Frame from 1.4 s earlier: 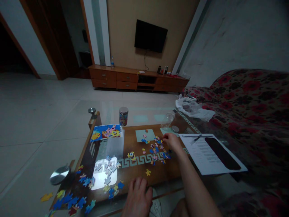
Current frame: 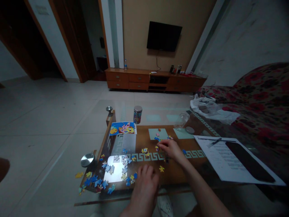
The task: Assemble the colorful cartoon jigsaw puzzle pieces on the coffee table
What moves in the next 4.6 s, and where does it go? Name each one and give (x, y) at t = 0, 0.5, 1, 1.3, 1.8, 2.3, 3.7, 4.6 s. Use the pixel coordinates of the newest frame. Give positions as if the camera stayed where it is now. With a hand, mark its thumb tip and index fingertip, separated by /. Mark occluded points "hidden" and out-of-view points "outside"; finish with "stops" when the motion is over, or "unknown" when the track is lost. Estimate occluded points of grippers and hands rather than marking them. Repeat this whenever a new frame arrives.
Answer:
small yellow puzzle piece: (157, 145) (143, 151) (146, 154) (149, 154) (150, 154) (151, 153) stops
left hand: (155, 183)/(159, 180) (138, 162)/(141, 160) (139, 157)/(142, 156) (141, 156)/(143, 156) (142, 158)/(143, 156) (143, 157)/(143, 154) (144, 157)/(144, 153) (143, 162)/(144, 154)
right hand: (159, 144)/(158, 147) (146, 150)/(143, 151) (149, 152)/(144, 146) (149, 153)/(144, 147) stops

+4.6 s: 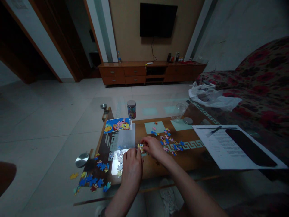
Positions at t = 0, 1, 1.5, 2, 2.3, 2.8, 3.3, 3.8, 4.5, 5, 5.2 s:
yellow cartoon-face puzzle section: (140, 146) (141, 146) (141, 146) (140, 145) (140, 145) (140, 145) (138, 144) (137, 140) stops
small yellow puzzle piece: (142, 151) (141, 150) (139, 150) (141, 149) (136, 146) (136, 146) (136, 146) (136, 146) (137, 144) stops
left hand: (138, 158)/(139, 150) (140, 160)/(141, 150) (137, 151)/(139, 150) (138, 161)/(142, 158) (151, 171)/(148, 156) (154, 177)/(149, 157) (154, 177)/(149, 159) (154, 176)/(149, 161) stops
right hand: (145, 148)/(141, 144) (145, 147)/(141, 143) (146, 147)/(142, 144) (145, 147)/(142, 144) (144, 142)/(142, 143) (142, 139)/(142, 143) (142, 141)/(141, 141) (140, 134)/(139, 136) (145, 143)/(138, 143) stops

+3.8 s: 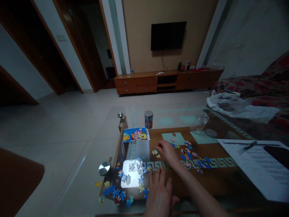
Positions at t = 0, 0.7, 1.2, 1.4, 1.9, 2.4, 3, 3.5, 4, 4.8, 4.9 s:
left hand: (179, 198)/(171, 178) (176, 196)/(171, 181) (178, 196)/(171, 179) (178, 196)/(171, 179) (178, 196)/(173, 183) (178, 198)/(175, 194) (180, 200)/(177, 197) (173, 194)/(177, 195) (168, 191)/(172, 186) (171, 186)/(176, 173) (172, 186)/(176, 174)
right hand: (159, 146)/(157, 148) (165, 157)/(158, 156) (162, 158)/(157, 156) (163, 157)/(157, 156) (163, 157)/(157, 156) (163, 157)/(157, 155) (162, 157)/(157, 156) (190, 143)/(184, 141) (208, 167)/(204, 168) (187, 183)/(181, 178) (187, 179)/(180, 175)

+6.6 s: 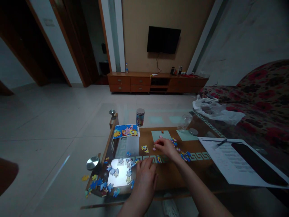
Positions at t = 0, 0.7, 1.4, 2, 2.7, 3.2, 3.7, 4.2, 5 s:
yellow and red puzzle piece: (154, 144) (141, 152) (143, 149) (142, 150) hidden hidden hidden hidden (144, 149)
left hand: (153, 174)/(158, 168) (138, 154)/(140, 154) (140, 151)/(143, 151) (141, 151)/(142, 150) (143, 158)/(145, 151) (145, 160)/(145, 152) (145, 160)/(145, 152) (144, 160)/(145, 151) (142, 152)/(143, 152)
right hand: (156, 146)/(155, 146) (141, 151)/(142, 149) (151, 146)/(149, 145) (149, 151)/(145, 145) stops

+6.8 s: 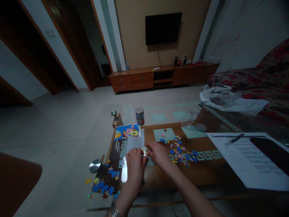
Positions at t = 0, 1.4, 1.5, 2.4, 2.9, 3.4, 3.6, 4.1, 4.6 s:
left hand: (144, 156)/(143, 155) (146, 162)/(145, 152) (146, 161)/(145, 153) (144, 164)/(143, 153) (147, 166)/(145, 154) (146, 165)/(144, 154) (147, 166)/(145, 156) (135, 160)/(138, 153) (140, 159)/(143, 149)

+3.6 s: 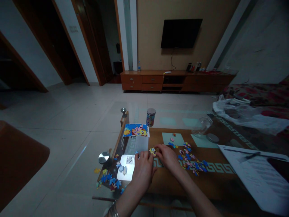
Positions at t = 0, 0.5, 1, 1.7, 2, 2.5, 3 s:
left hand: (155, 167)/(154, 158) (144, 159)/(147, 153) (149, 159)/(152, 150) (149, 159)/(152, 150) (149, 159)/(152, 151) (148, 161)/(151, 151) (150, 162)/(154, 154)
right hand: (159, 153)/(155, 149) (158, 153)/(155, 149) (156, 158)/(153, 154) (155, 152)/(154, 155) (157, 150)/(155, 152) (175, 144)/(171, 145) (156, 156)/(153, 150)

